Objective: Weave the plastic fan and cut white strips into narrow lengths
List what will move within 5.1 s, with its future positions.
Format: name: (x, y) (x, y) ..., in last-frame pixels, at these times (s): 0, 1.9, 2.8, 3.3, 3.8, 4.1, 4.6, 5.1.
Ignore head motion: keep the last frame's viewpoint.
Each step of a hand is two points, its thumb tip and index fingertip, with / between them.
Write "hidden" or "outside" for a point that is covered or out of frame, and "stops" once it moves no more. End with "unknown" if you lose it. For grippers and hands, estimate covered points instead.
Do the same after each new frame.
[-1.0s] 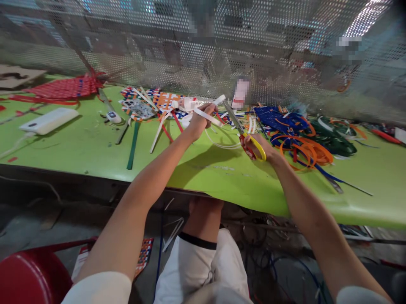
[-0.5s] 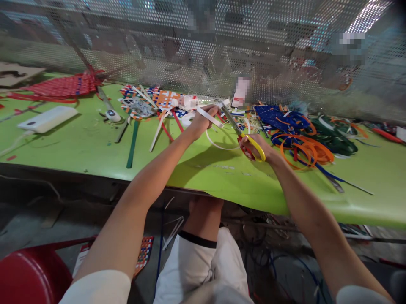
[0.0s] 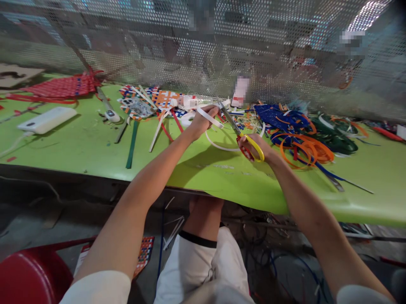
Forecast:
yellow and red handled scissors: (242, 137) (263, 138) stops
long white plastic strip: (213, 119) (208, 131) (223, 120) (242, 122) (236, 133) (233, 124) (234, 127) (233, 129)
left hand: (223, 104)/(218, 114) (218, 102)/(216, 113) (215, 112)/(215, 115) (232, 114)/(227, 124) (233, 120)/(231, 129) (230, 115)/(230, 123) (234, 116)/(240, 121) (235, 117)/(242, 122)
right hand: (237, 136)/(244, 148) (223, 130)/(224, 119) (226, 136)/(221, 135) (239, 116)/(232, 110) (261, 101)/(248, 116) (229, 120)/(231, 126) (231, 121)/(233, 132) (231, 119)/(233, 136)

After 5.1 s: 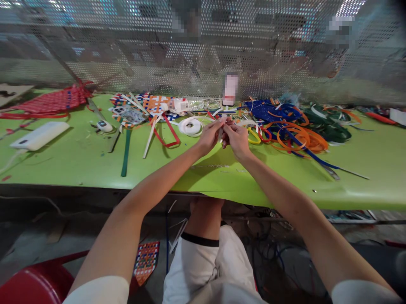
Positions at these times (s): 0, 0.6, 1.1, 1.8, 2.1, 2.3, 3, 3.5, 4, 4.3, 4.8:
long white plastic strip: (224, 128) (224, 130) (226, 132) (226, 132) (226, 133) (217, 127) (215, 99) (209, 89) (209, 100) (211, 104) (220, 107)
left hand: (225, 115)/(232, 120) (228, 117)/(223, 128) (226, 119)/(224, 130) (227, 120)/(222, 131) (214, 102)/(217, 116) (207, 93)/(214, 101) (188, 24)/(201, 30) (166, 27)/(181, 38) (166, 39)/(182, 47) (185, 43)/(192, 47) (204, 23)/(214, 43)
right hand: (221, 119)/(225, 134) (224, 116)/(224, 118) (222, 118)/(224, 120) (223, 118)/(224, 119) (219, 124)/(215, 130) (211, 125)/(211, 129) (218, 97)/(217, 98) (227, 80)/(228, 83) (224, 115)/(228, 111) (207, 98)/(213, 94) (214, 86)/(215, 97)

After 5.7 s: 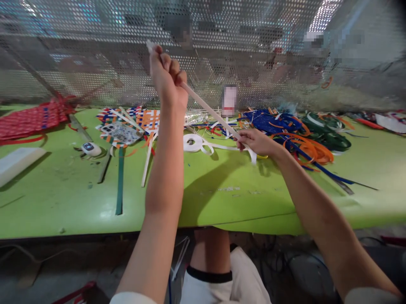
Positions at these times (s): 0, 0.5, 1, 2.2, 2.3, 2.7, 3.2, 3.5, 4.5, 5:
yellow and red handled scissors: (261, 154) (261, 154) (261, 154) (261, 154) (261, 154) (261, 154) (261, 154) (261, 154) (261, 144) (258, 129)
long white plastic strip: (214, 114) (207, 110) (201, 113) (207, 132) (213, 136) (220, 147) (182, 164) (182, 165) (209, 154) (209, 158)
left hand: (150, 51)/(161, 50) (124, 52)/(139, 52) (129, 80)/(132, 81) (148, 78)/(153, 91) (145, 72)/(146, 76) (245, 141)/(252, 128) (226, 153)/(227, 155) (227, 153)/(227, 154) (228, 147)/(224, 153) (223, 135)/(221, 141)
right hand: (234, 139)/(237, 144) (253, 139)/(251, 143) (251, 136)/(254, 143) (248, 144)/(247, 151) (245, 146)/(243, 152) (238, 150)/(236, 154) (235, 152)/(233, 156) (236, 151)/(232, 152) (258, 153)/(265, 151) (258, 142)/(259, 136)

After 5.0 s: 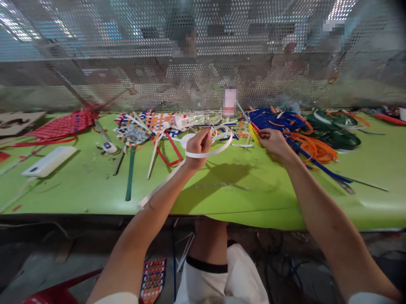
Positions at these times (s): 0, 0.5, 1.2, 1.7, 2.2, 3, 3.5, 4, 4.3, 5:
yellow and red handled scissors: (252, 128) (246, 140) (236, 151) (236, 150) (233, 150) (253, 143) (255, 147) stops
long white plastic strip: (202, 155) (188, 135) (193, 134) (193, 135) (195, 135) (202, 148) (203, 144) (203, 149) (200, 150) (181, 154)
left hand: (213, 134)/(214, 140) (199, 117)/(200, 129) (205, 130)/(206, 136) (206, 128)/(207, 138) (205, 131)/(206, 138) (208, 129)/(209, 137) (204, 126)/(204, 134) (208, 134)/(210, 140) (199, 131)/(202, 139) (181, 123)/(183, 124)
right hand: (254, 141)/(256, 135) (237, 146)/(240, 141) (236, 156)/(234, 160) (236, 157)/(235, 159) (227, 155)/(240, 159) (252, 147)/(259, 145) (193, 191)/(195, 187) (166, 256)/(172, 260) (182, 256)/(179, 265) (182, 263)/(178, 275)

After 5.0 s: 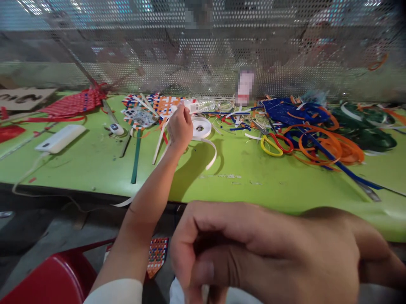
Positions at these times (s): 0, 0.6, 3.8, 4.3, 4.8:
long white plastic strip: (187, 141) (188, 146) (164, 162) (186, 155) (193, 153)
left hand: (190, 107)/(192, 108) (205, 129)/(206, 134) (213, 130)/(214, 134) (220, 136)/(219, 141) (233, 141)/(232, 146)
right hand: (186, 266)/(182, 279) (187, 284)/(189, 297) unknown

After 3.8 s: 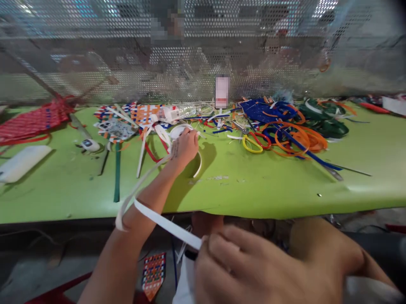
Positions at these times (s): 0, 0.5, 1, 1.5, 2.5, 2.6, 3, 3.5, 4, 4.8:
long white plastic strip: (149, 173) (172, 163) (178, 160) (190, 153) (204, 150) (208, 155) stops
left hand: (196, 135)/(198, 139) (204, 141)/(204, 146) (216, 144)/(216, 149) (213, 142)/(217, 144) (217, 140)/(217, 139) (217, 139)/(217, 138) (213, 136)/(217, 135) (216, 138)/(218, 139) (215, 138)/(219, 138) (216, 141)/(220, 140)

